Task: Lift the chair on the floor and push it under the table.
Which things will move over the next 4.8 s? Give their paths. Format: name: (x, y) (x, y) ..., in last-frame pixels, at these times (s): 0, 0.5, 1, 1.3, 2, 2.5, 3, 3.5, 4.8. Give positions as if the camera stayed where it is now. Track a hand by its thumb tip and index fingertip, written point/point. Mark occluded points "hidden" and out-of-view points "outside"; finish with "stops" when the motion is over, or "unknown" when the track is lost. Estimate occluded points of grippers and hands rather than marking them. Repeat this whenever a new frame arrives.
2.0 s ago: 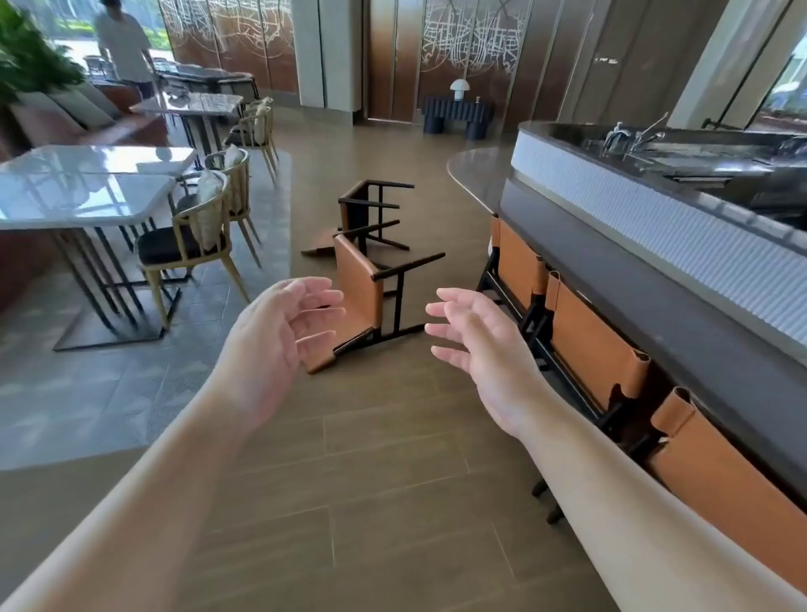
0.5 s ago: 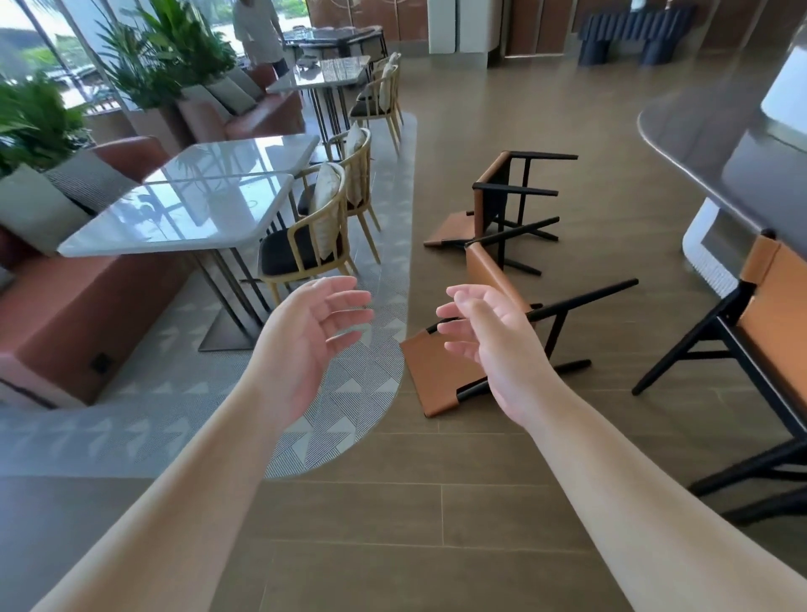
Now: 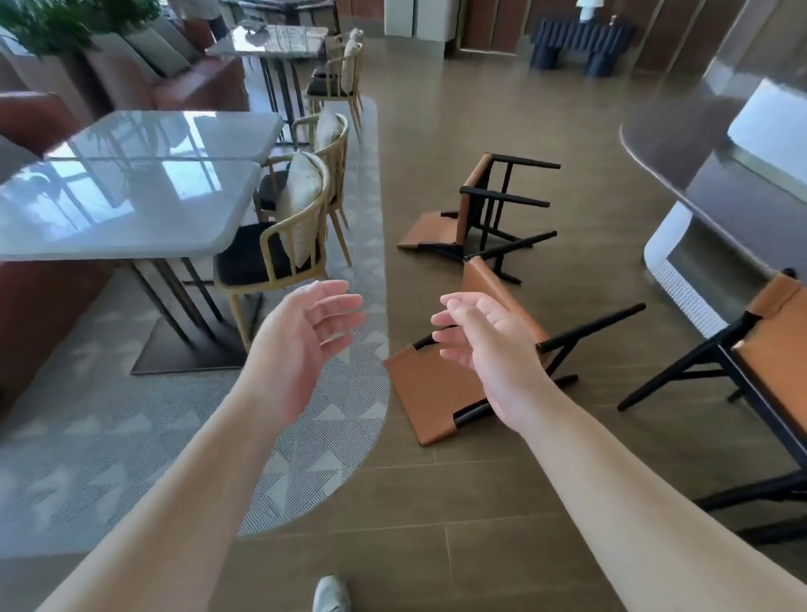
orange leather chair with black legs: (494, 347) (494, 347) (494, 347) (494, 347) (494, 347) (494, 347) (494, 347) (494, 347) (484, 367)
left hand: (321, 286)/(350, 286) (260, 221)/(284, 223) (318, 177)/(335, 180) (376, 157)/(390, 164) (473, 160)/(482, 165) (464, 171)/(470, 184) (459, 227)/(464, 238) (443, 326)/(443, 328) (396, 390)/(418, 386)
right hand: (451, 304)/(438, 305) (330, 219)/(323, 221) (377, 182)/(370, 184) (421, 173)/(415, 174) (502, 181)/(498, 187) (473, 187)/(477, 192) (468, 251)/(471, 254) (439, 342)/(451, 342) (405, 416)/(419, 393)

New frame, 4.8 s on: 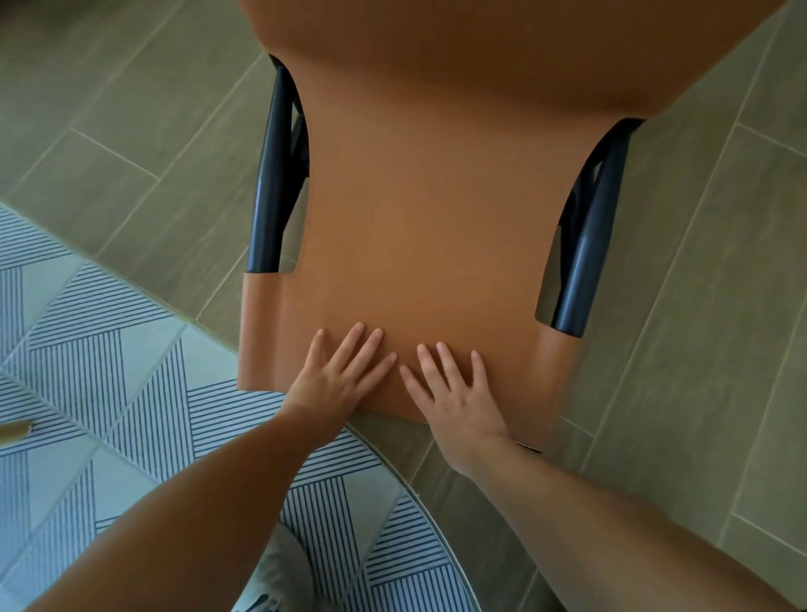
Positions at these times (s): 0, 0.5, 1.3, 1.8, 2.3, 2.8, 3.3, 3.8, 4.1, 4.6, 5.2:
orange leather chair with black legs: (448, 139) (444, 141) (444, 136) (458, 81) outside outside hidden hidden hidden hidden hidden
left hand: (347, 404)/(387, 347) (348, 405)/(391, 349) (337, 399)/(390, 349) (327, 392)/(400, 327) (248, 183)/(450, 19) unknown
right hand: (433, 428)/(408, 359) (421, 417)/(403, 357) (429, 426)/(404, 358) (466, 421)/(416, 342) (614, 255)/(483, 68) unknown

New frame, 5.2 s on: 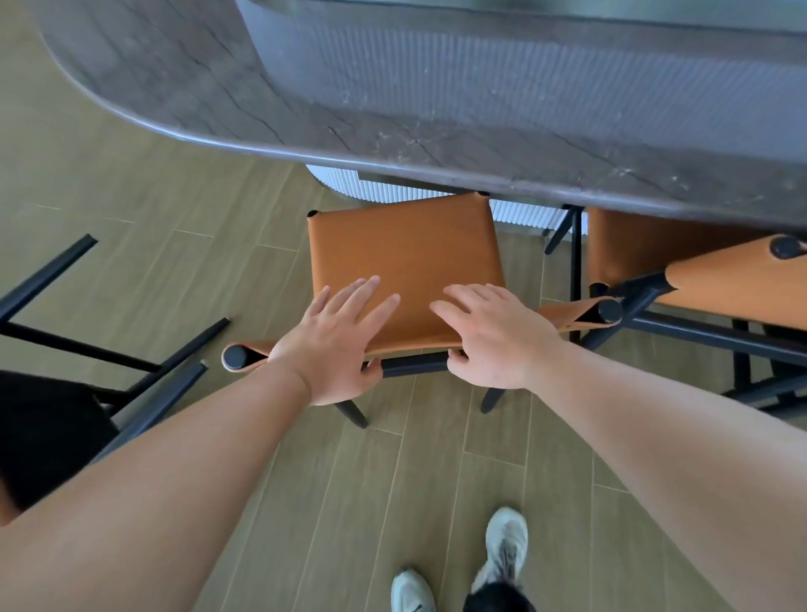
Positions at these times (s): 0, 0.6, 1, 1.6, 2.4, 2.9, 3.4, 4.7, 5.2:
orange leather chair with black legs: (410, 297) (431, 289) (413, 248) (406, 213) (541, 242) (598, 216) (533, 175) (525, 190) (508, 179)
left hand: (381, 359)/(395, 289) (323, 385)/(339, 342) (286, 317)/(312, 295) (271, 284)/(301, 258) (403, 299)/(435, 276) (426, 238)/(461, 214) (385, 176)/(418, 150) (384, 206)/(413, 190) (379, 189)/(402, 174)
right hand: (451, 351)/(436, 306) (540, 337)/(502, 326) (545, 283)/(512, 264) (550, 234)/(516, 218) (688, 253)/(654, 237) (720, 264)/(691, 232) (653, 238)/(635, 199) (650, 235)/(630, 213) (626, 231)/(611, 203)

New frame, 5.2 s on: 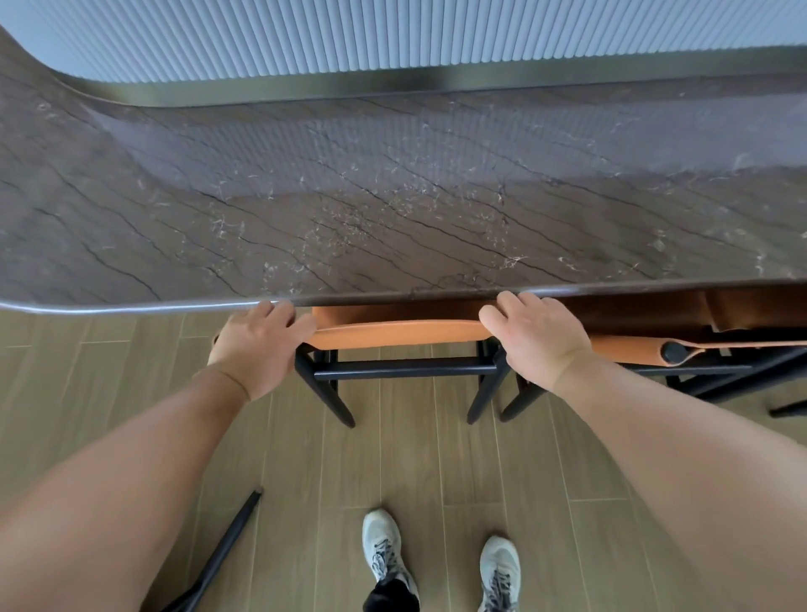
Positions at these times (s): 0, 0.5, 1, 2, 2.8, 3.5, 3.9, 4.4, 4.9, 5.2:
orange leather chair with black legs: (397, 334) (402, 336) (392, 332) (384, 286) stops
left hand: (270, 354)/(290, 335) (276, 358)/(296, 339) (315, 372)/(313, 348) outside unknown
right hand: (525, 345)/(504, 325) (528, 347)/(506, 332) (483, 360)/(476, 339) outside unknown

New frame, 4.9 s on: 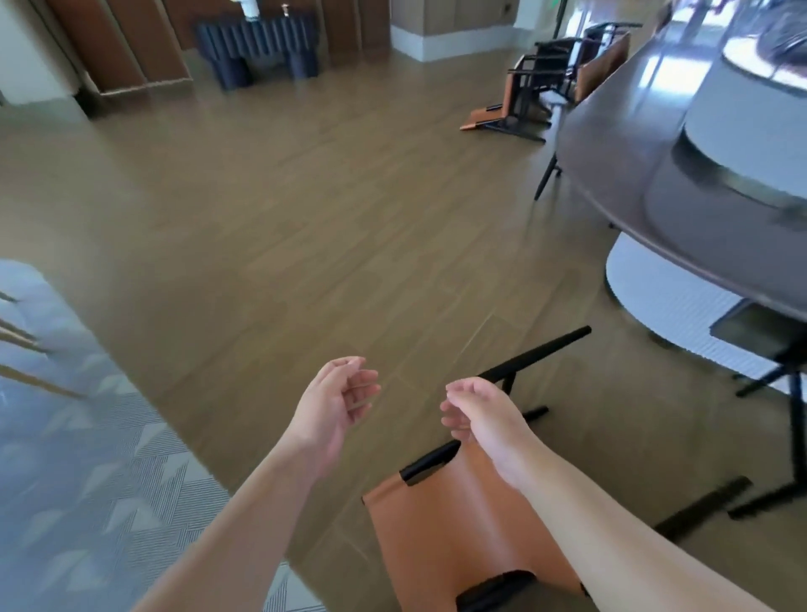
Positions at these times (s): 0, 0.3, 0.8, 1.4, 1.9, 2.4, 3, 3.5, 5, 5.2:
left hand: (355, 365)/(362, 363) (407, 342)/(415, 342) (381, 273)/(392, 281) (380, 305)/(390, 312) (345, 348)/(362, 356) (374, 400)/(381, 410) (404, 446)/(403, 460) (413, 495)/(410, 507) (371, 530)/(404, 539) (371, 526)/(402, 538)
right hand: (452, 393)/(442, 394) (483, 381)/(473, 381) (419, 329)/(418, 327) (404, 364)/(408, 360) (382, 432)/(384, 426) (368, 467)/(377, 468) (398, 512)/(400, 511) (405, 561)/(413, 567) (395, 584)/(415, 562) (397, 582)/(415, 560)

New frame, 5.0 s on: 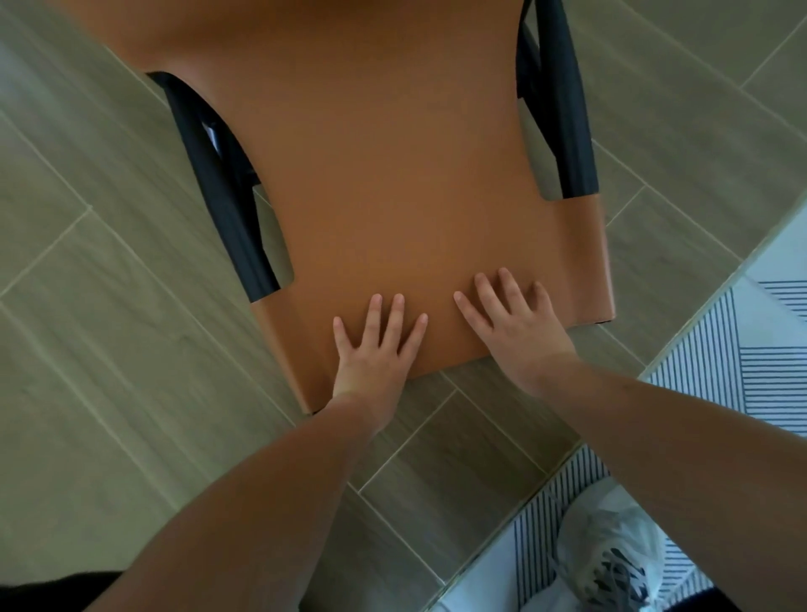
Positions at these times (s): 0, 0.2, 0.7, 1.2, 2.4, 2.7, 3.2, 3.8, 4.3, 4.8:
orange leather chair with black legs: (378, 114) (378, 100) outside outside hidden hidden hidden hidden hidden hidden
left hand: (382, 390)/(413, 309) (373, 391)/(411, 310) (295, 365)/(371, 230) unknown
right hand: (493, 342)/(462, 288) (495, 336)/(461, 284) (536, 300)/(465, 180) unknown

